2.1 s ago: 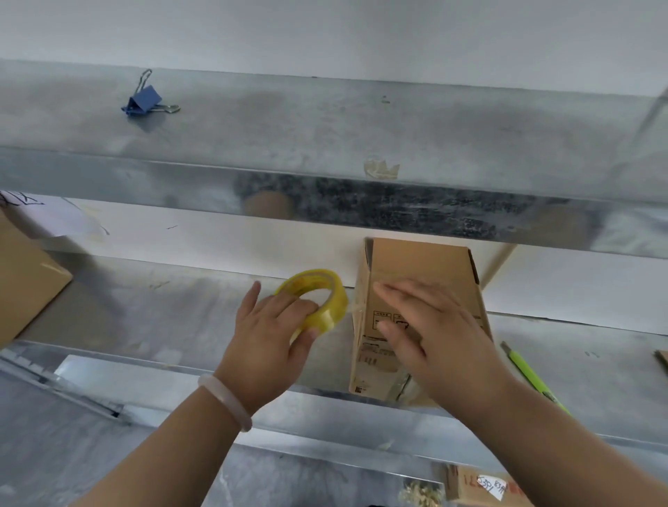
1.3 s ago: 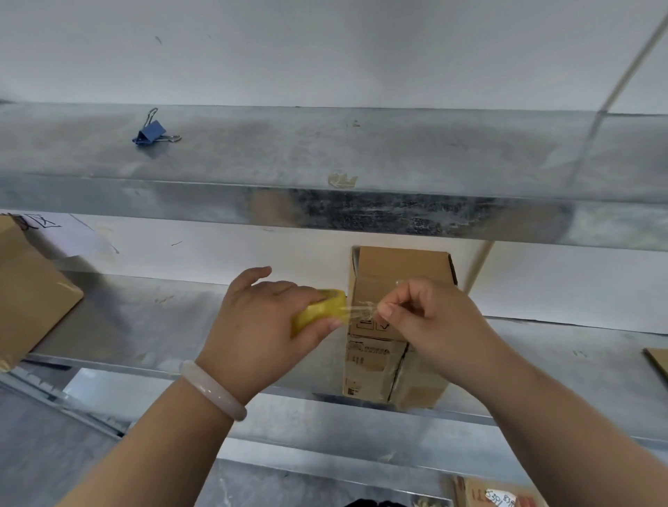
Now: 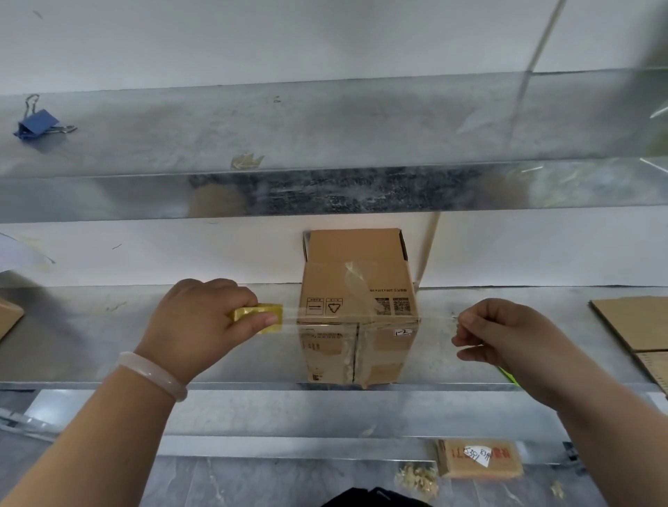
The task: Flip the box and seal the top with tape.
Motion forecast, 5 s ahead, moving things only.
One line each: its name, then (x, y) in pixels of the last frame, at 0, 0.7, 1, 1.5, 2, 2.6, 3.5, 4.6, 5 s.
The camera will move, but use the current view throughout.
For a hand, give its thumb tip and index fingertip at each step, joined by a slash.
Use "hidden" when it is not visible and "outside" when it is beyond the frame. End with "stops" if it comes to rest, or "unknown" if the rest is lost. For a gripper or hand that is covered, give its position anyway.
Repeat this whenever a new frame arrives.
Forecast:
yellow tape roll: (256, 318) (260, 312) (263, 310) (270, 312) (275, 310) (272, 313) (256, 323) (264, 323) (267, 329)
green utility knife: (508, 375) (508, 375) (508, 375) (508, 375) (508, 375) (508, 375) (508, 375) (508, 375) (472, 348)
left hand: (270, 308)/(251, 313) (281, 310)/(250, 312) (283, 312)/(253, 308) (290, 313)/(263, 315) (294, 310)/(269, 316) (290, 312)/(269, 319) (271, 331)/(282, 301) (286, 320)/(285, 324) (283, 323)/(285, 320)
right hand: (462, 318)/(458, 330) (461, 319)/(455, 329) (462, 317)/(453, 326) (430, 329)/(424, 336) (413, 340)/(419, 335) (372, 321)/(358, 304) (303, 320)/(300, 304) (476, 318)/(492, 295) (488, 372)/(489, 369)

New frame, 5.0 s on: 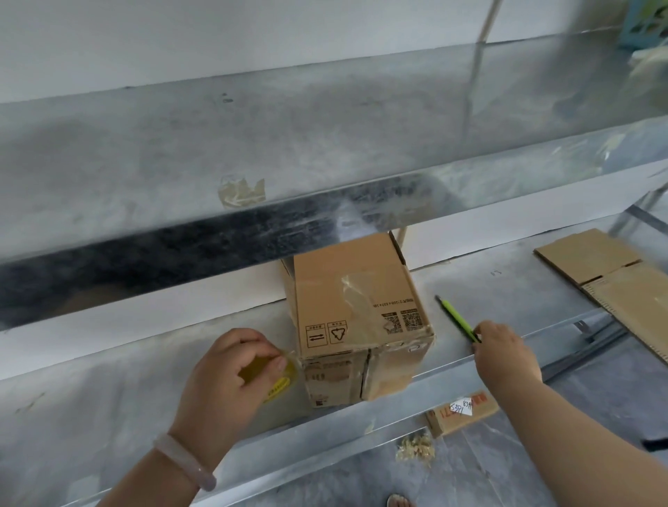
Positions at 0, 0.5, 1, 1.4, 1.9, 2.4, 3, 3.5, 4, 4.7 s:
yellow tape roll: (266, 376) (269, 382) (258, 380) (260, 379) (259, 372) (254, 372) (240, 360) (217, 384) (231, 387) (231, 387)
brown cardboard box with printed symbols: (357, 321) (357, 321) (357, 321) (357, 321) (357, 321) (357, 321) (357, 321) (357, 321) (391, 314) (391, 311)
green utility knife: (461, 322) (434, 347) (304, 399) (288, 387) (270, 400) (274, 390) (490, 330) (475, 321) (572, 326) (572, 326)
left hand: (282, 363)/(285, 359) (289, 362)/(289, 360) (277, 363)/(280, 357) (280, 365)/(276, 366) (275, 360)/(271, 362) (265, 350)/(261, 354) (244, 365)/(243, 363) (242, 405)/(244, 380) (370, 376)/(319, 333) (381, 333)/(326, 292)
right hand: (481, 340)/(480, 337) (453, 380)/(438, 374) (341, 444)/(317, 385) (332, 473)/(302, 384) (325, 443)/(298, 363) (337, 428)/(306, 355) (504, 354)/(501, 312) (489, 348)/(473, 321) (468, 338)/(459, 293) (444, 305)/(439, 259)

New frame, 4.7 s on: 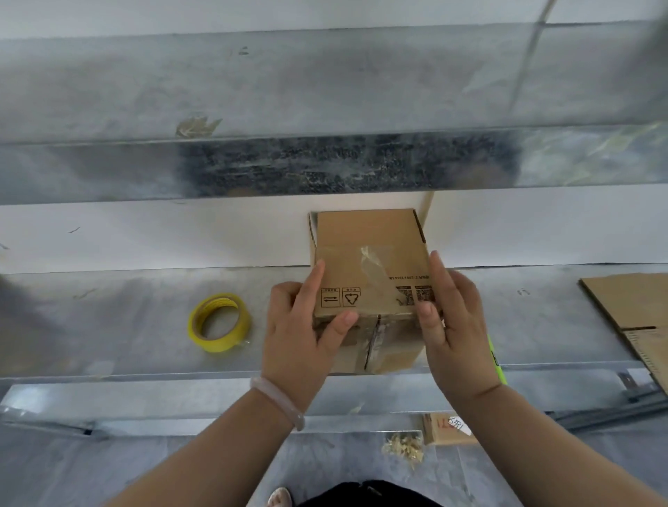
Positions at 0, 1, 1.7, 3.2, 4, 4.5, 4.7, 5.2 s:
brown cardboard box with printed symbols: (373, 293) (371, 293) (369, 287) (371, 291) (371, 290) (371, 294) (371, 296) (373, 320)
left hand: (349, 306)/(315, 258) (346, 309)/(351, 285) (371, 300)/(361, 282) (361, 301)/(322, 253) (336, 298)/(313, 253) (322, 303)/(302, 269) (339, 298)/(300, 252) (300, 266)/(285, 254)
right hand: (422, 298)/(434, 253) (453, 333)/(443, 303) (379, 298)/(425, 249) (392, 302)/(403, 277) (414, 300)/(400, 280) (431, 293)/(422, 265) (448, 272)/(422, 250) (408, 321)/(409, 247)

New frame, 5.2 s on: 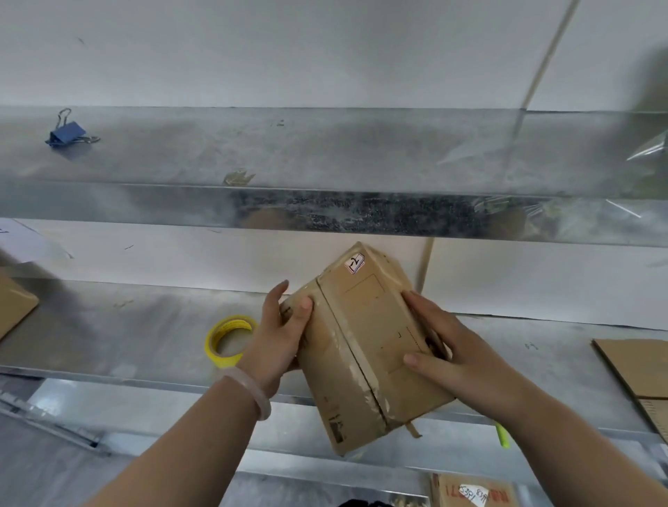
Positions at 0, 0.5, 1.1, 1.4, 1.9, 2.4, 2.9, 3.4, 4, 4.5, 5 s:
yellow tape roll: (232, 342) (232, 342) (232, 342) (232, 342) (231, 343) (225, 316) (226, 319) (212, 322) (235, 326) (240, 330) (248, 327)
brown cardboard box with printed symbols: (367, 348) (343, 348) (349, 336) (343, 328) stops
left hand: (308, 293)/(297, 282) (277, 331)/(286, 336) (334, 374)/(271, 302) (328, 344)/(301, 289) (225, 384)/(234, 358) (237, 338)/(243, 321) (244, 332)/(255, 306) (212, 304)/(211, 316) (242, 316)/(231, 320) (252, 320)/(235, 323) (268, 334)/(256, 314)
right hand: (395, 349)/(404, 285) (437, 335)/(438, 311) (364, 369)/(346, 325) (362, 346)/(345, 315) (326, 360)/(321, 309) (250, 327)/(257, 307) (275, 313)/(278, 321) (359, 292)/(360, 303) (436, 336)/(434, 351) (448, 340)/(445, 352) (430, 343)/(429, 354)

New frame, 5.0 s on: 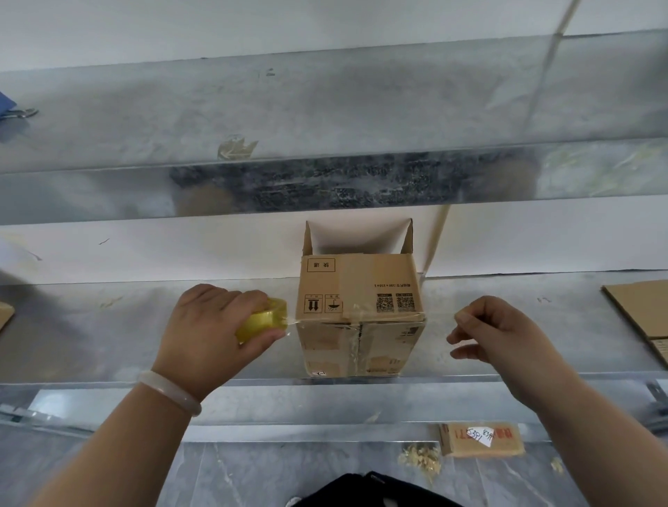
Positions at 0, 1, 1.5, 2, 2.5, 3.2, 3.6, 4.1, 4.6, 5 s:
yellow tape roll: (259, 320) (275, 324) (258, 323) (247, 322) (251, 325) (254, 332) (263, 330) (265, 332) (253, 338) (256, 335)
green utility knife: (498, 354) (498, 354) (498, 354) (498, 354) (498, 354) (498, 354) (498, 354) (481, 326) (269, 377) (260, 337)
left hand: (283, 325)/(265, 303) (297, 326)/(302, 288) (279, 322)/(289, 289) (278, 332)/(276, 300) (273, 332)/(273, 308) (289, 326)/(291, 331) (288, 325)/(292, 331) (287, 327)/(289, 332) (279, 332)/(281, 329) (285, 330)/(282, 327)
right hand: (457, 314)/(456, 325) (389, 306)/(386, 277) (350, 320)/(341, 298) (351, 324)/(343, 300) (350, 325)/(344, 300) (351, 328)/(343, 303) (497, 336)/(516, 311) (493, 356)/(486, 351) (299, 424)/(304, 355) (303, 381)/(287, 314)

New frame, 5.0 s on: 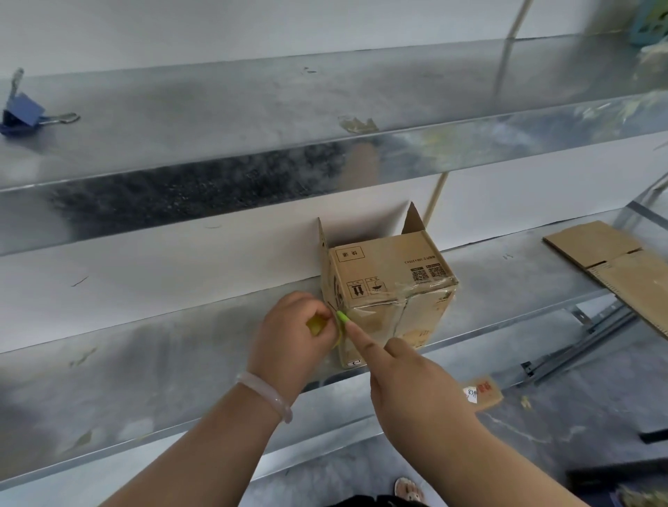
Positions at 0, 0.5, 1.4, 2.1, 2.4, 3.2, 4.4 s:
yellow tape roll: (318, 327) (304, 324) hidden (281, 344) stops
brown cardboard box with printed symbols: (386, 290) (386, 290) (386, 290) (386, 290) (408, 281) stops
green utility knife: (344, 319) (363, 324) (492, 278) (538, 279) stops
left hand: (335, 320)/(331, 318) (314, 309)/(312, 312) (289, 336)/(287, 344) (304, 333)/(293, 316) (420, 293)/(396, 269) (386, 284)/(338, 260) (403, 279)/(380, 256)
right hand: (374, 358)/(351, 297) (392, 365)/(368, 309) (498, 299)/(497, 288) (487, 263)/(478, 245) (426, 289)/(413, 264) (456, 263)/(457, 223) (432, 271)/(428, 264)

